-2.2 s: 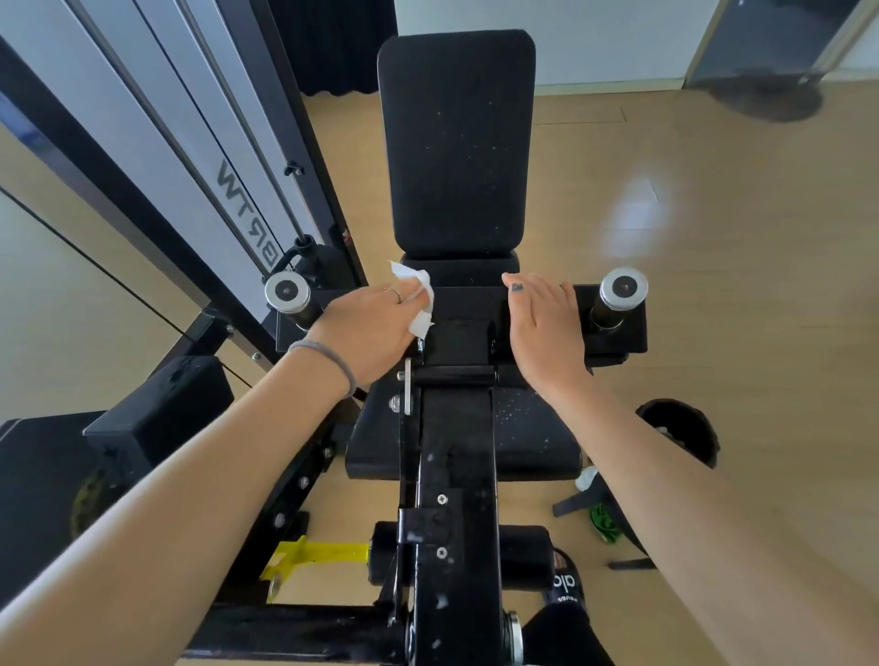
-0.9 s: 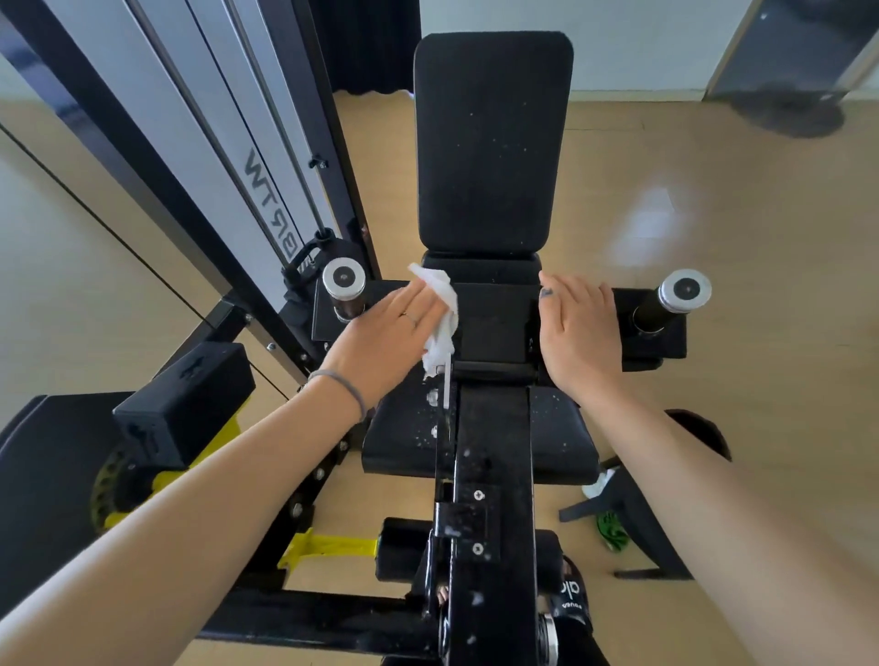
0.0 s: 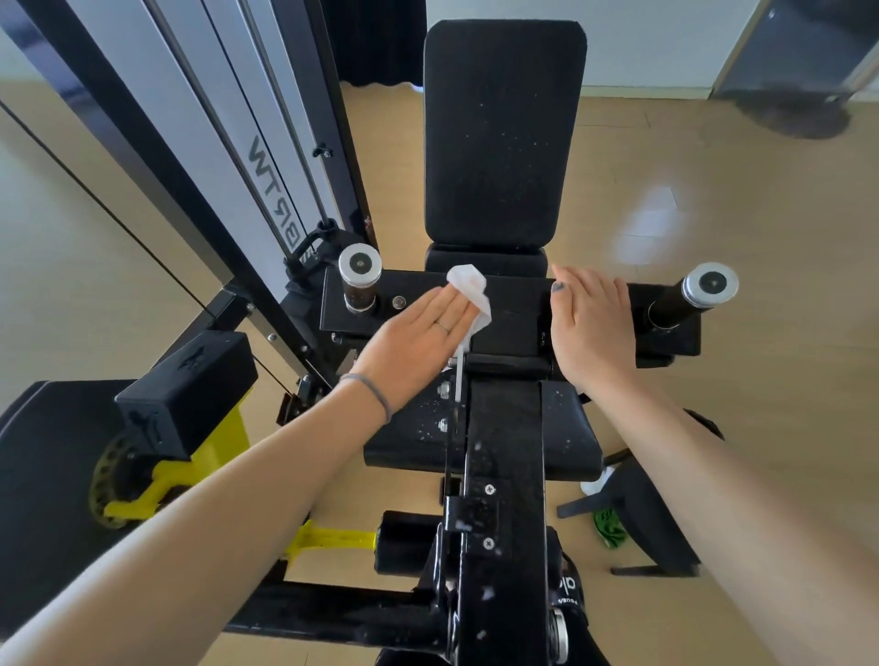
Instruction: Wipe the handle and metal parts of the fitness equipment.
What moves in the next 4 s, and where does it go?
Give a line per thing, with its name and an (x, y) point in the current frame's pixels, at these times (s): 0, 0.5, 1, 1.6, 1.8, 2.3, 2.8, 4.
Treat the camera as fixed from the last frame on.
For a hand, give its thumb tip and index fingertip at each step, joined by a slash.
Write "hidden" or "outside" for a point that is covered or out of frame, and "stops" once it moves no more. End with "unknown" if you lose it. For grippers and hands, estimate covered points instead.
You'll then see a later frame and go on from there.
white cleaning wipe: (471, 299) (387, 338) (364, 315) (394, 292) (356, 317) (352, 284) (388, 316) (368, 302)
left hand: (438, 332)/(478, 297) (347, 339)/(366, 329) (371, 320)/(351, 276) (388, 302)/(385, 273) (363, 307)/(368, 276) (352, 309)/(357, 260) (389, 302)/(376, 291) (385, 267)/(388, 264)
right hand: (568, 285)/(559, 267) (568, 284)/(558, 269) (564, 284)/(557, 269) (566, 286)/(561, 272) (570, 287)/(574, 285) (380, 213)/(341, 214) (370, 196)/(354, 206) (378, 201)/(361, 205)

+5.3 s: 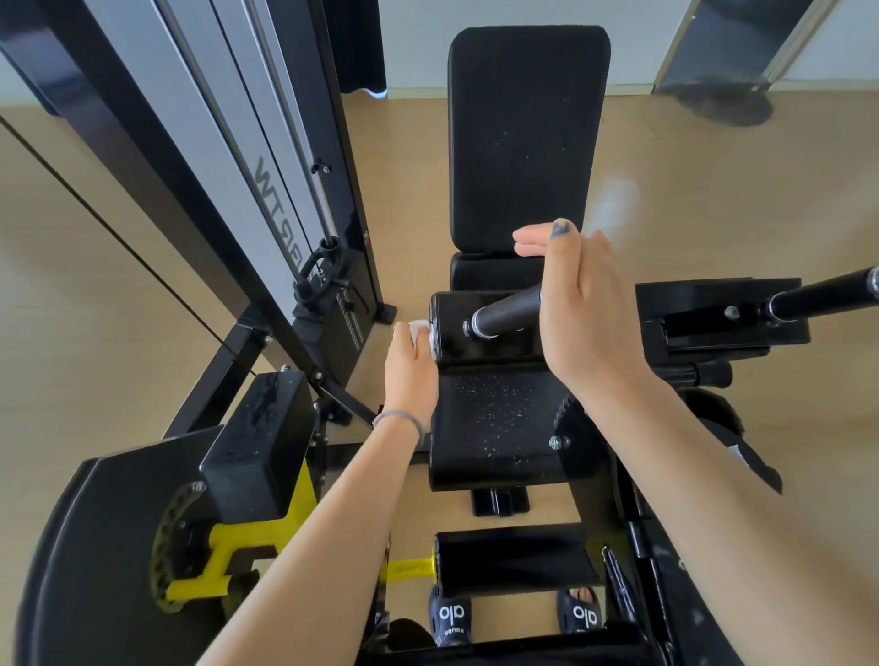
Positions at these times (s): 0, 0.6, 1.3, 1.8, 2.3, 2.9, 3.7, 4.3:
white cleaning wipe: (422, 332) (443, 384) (503, 376) (556, 374) (535, 379) (675, 373) (714, 411) (669, 415)
left hand: (420, 330)/(430, 343) (423, 379)/(439, 379) (488, 382)/(499, 375) (542, 370)/(562, 373) (520, 379)/(532, 372) (659, 390)/(663, 370) (734, 484)/(699, 415) (646, 424)/(656, 397)
right hand: (574, 228)/(518, 237) (568, 232)/(513, 245) (647, 334)/(631, 315) (643, 333)/(632, 311) (642, 334)/(632, 311) (714, 331)/(691, 299) stops

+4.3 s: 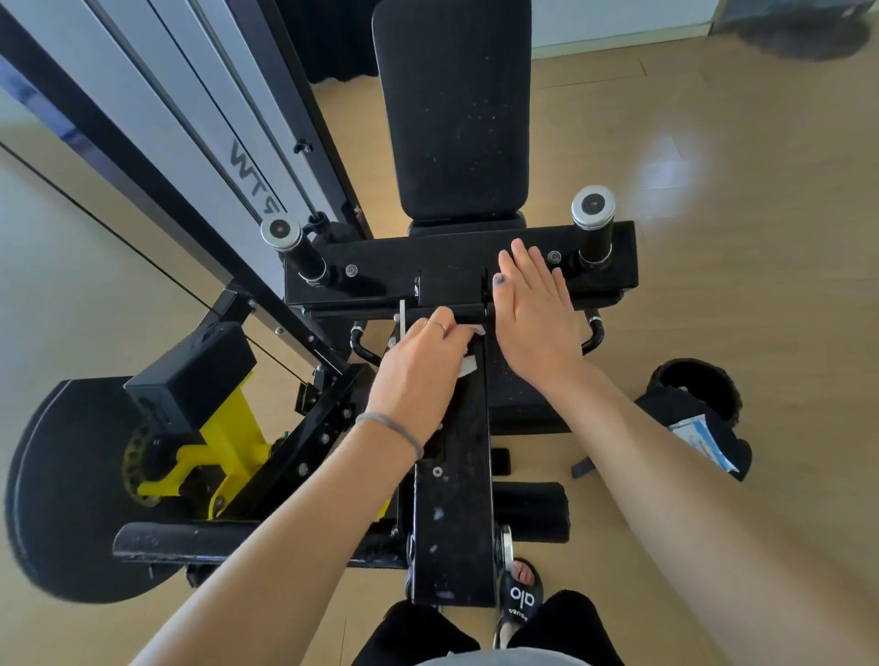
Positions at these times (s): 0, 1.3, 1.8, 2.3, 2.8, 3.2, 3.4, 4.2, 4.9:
white cleaning wipe: (470, 350) (468, 351) (495, 365) (500, 413) (501, 402) (502, 525) (482, 458) (460, 493) (464, 507)
left hand: (446, 357)/(459, 334) (448, 358)/(452, 356) (485, 381)/(489, 365) (486, 435)/(488, 426) (488, 419)/(490, 402) (490, 533)/(496, 548) (474, 468)/(476, 488) (452, 505)/(454, 507) (454, 508)/(451, 498)
right hand: (504, 276)/(506, 247) (504, 279)/(509, 251) (502, 285)/(501, 258) (477, 315)/(496, 314) (502, 303)/(491, 307) (476, 314)/(497, 319) (476, 313)/(499, 317) stops

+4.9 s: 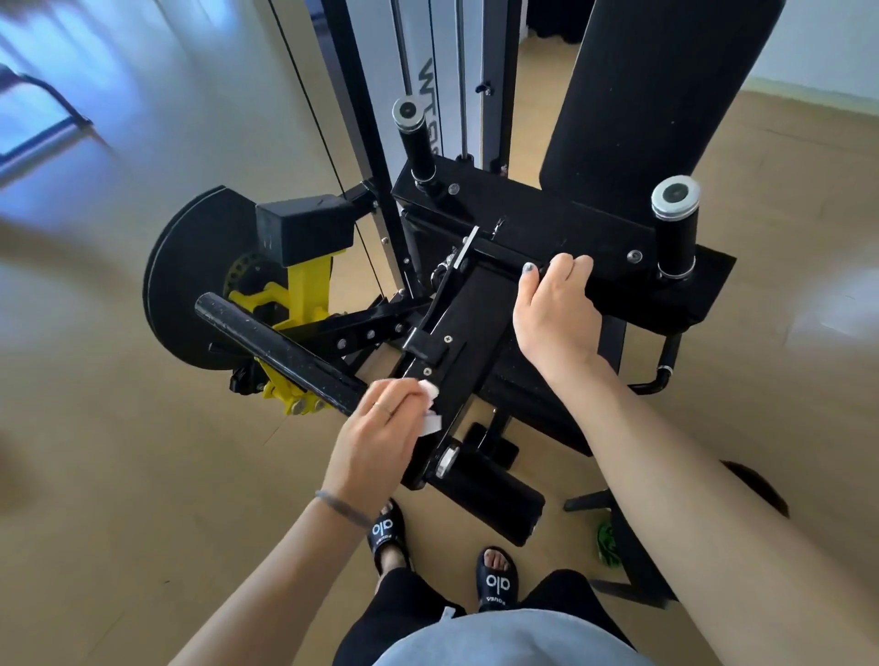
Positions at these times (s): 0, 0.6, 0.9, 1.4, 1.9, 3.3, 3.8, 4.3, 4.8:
white cleaning wipe: (430, 406) (435, 356) (447, 328) (467, 353) (458, 348) (424, 306) (404, 332) (376, 385) (347, 376)
left hand: (421, 399)/(426, 396) (428, 377)/(435, 361) (432, 364)/(445, 347) (438, 390)/(459, 360) (440, 368)/(450, 353) (421, 305)/(413, 335) (402, 338)/(417, 362) (345, 410)/(375, 393) (326, 388)/(333, 379)
right hand: (532, 266)/(553, 279) (531, 264)/(549, 285) (530, 266)/(548, 284) (530, 267)/(551, 282) (527, 265)/(549, 282) (529, 258)/(556, 273) (443, 340)/(483, 317) (404, 391)/(440, 359) (400, 397)/(439, 364)

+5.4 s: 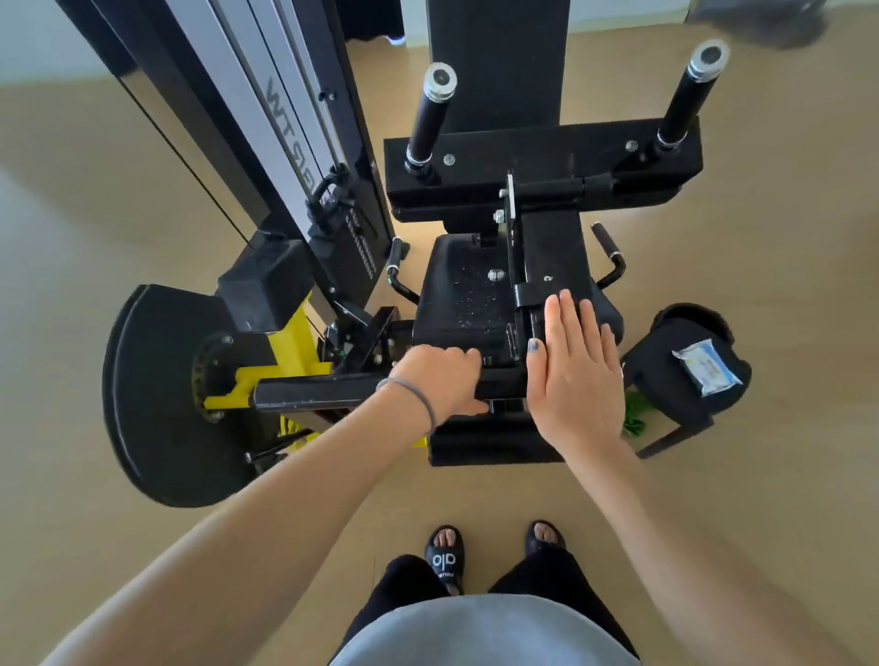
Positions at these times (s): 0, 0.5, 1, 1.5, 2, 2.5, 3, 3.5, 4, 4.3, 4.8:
white cleaning wipe: hidden hidden (317, 396) (287, 374) (284, 370) (263, 392) (286, 412) (341, 441) (237, 395) (259, 363) (308, 363)
left hand: (485, 391)/(459, 360) (409, 375)/(409, 365) (327, 409)/(301, 380) (307, 410)/(279, 380) (308, 403)/(277, 379) (245, 400)/(268, 391) (285, 422)/(291, 420) (347, 448)/(349, 437) (260, 422)/(269, 418) (255, 387)/(267, 388) (319, 370)/(321, 383)
right hand: (542, 342)/(560, 301) (542, 340)/(560, 299) (506, 337)/(532, 297) (390, 356)/(409, 389) (391, 352)/(411, 390) (389, 354)/(413, 388) (323, 355)/(350, 386) (325, 357)/(348, 379) (328, 334)/(335, 371) (330, 323)/(328, 351) (305, 327)/(318, 368)

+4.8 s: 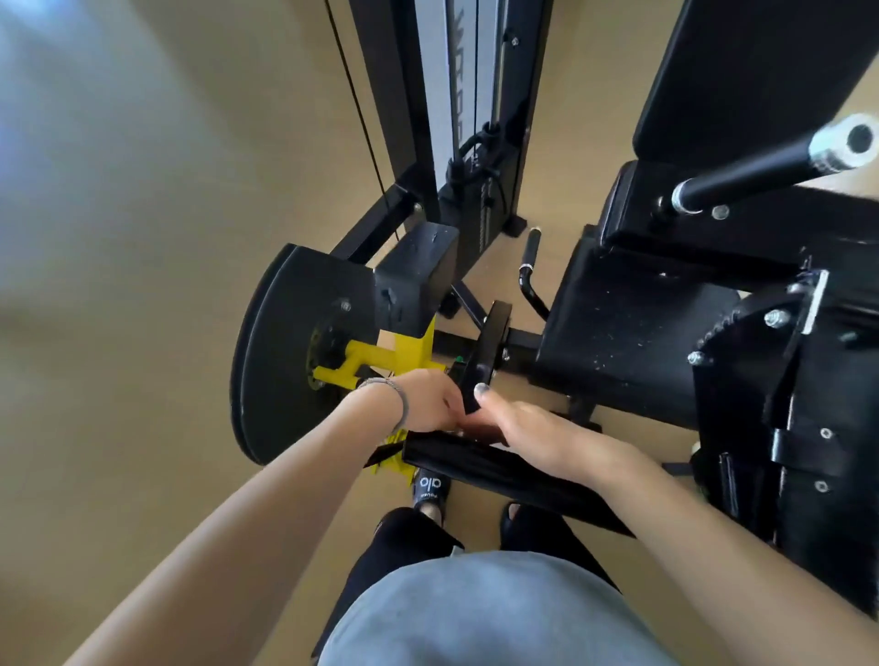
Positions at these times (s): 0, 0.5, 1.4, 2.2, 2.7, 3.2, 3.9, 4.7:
white cleaning wipe: (454, 406) (478, 399) (483, 336) (481, 355) (500, 306) (501, 308) (480, 357) (411, 226)
left hand: (462, 415)/(459, 429) (457, 401)/(458, 397) (437, 266)/(451, 259) (438, 268)/(452, 258) (434, 263)/(450, 257) (437, 264)/(452, 257) (425, 262)/(404, 226) (370, 259)/(387, 277)
right hand: (476, 381)/(464, 416) (454, 386)/(464, 404) (464, 349)/(468, 351) (459, 373)/(465, 365) (480, 311)/(488, 316) (483, 314)/(489, 315) (463, 364)/(465, 371) (388, 242)/(392, 237)

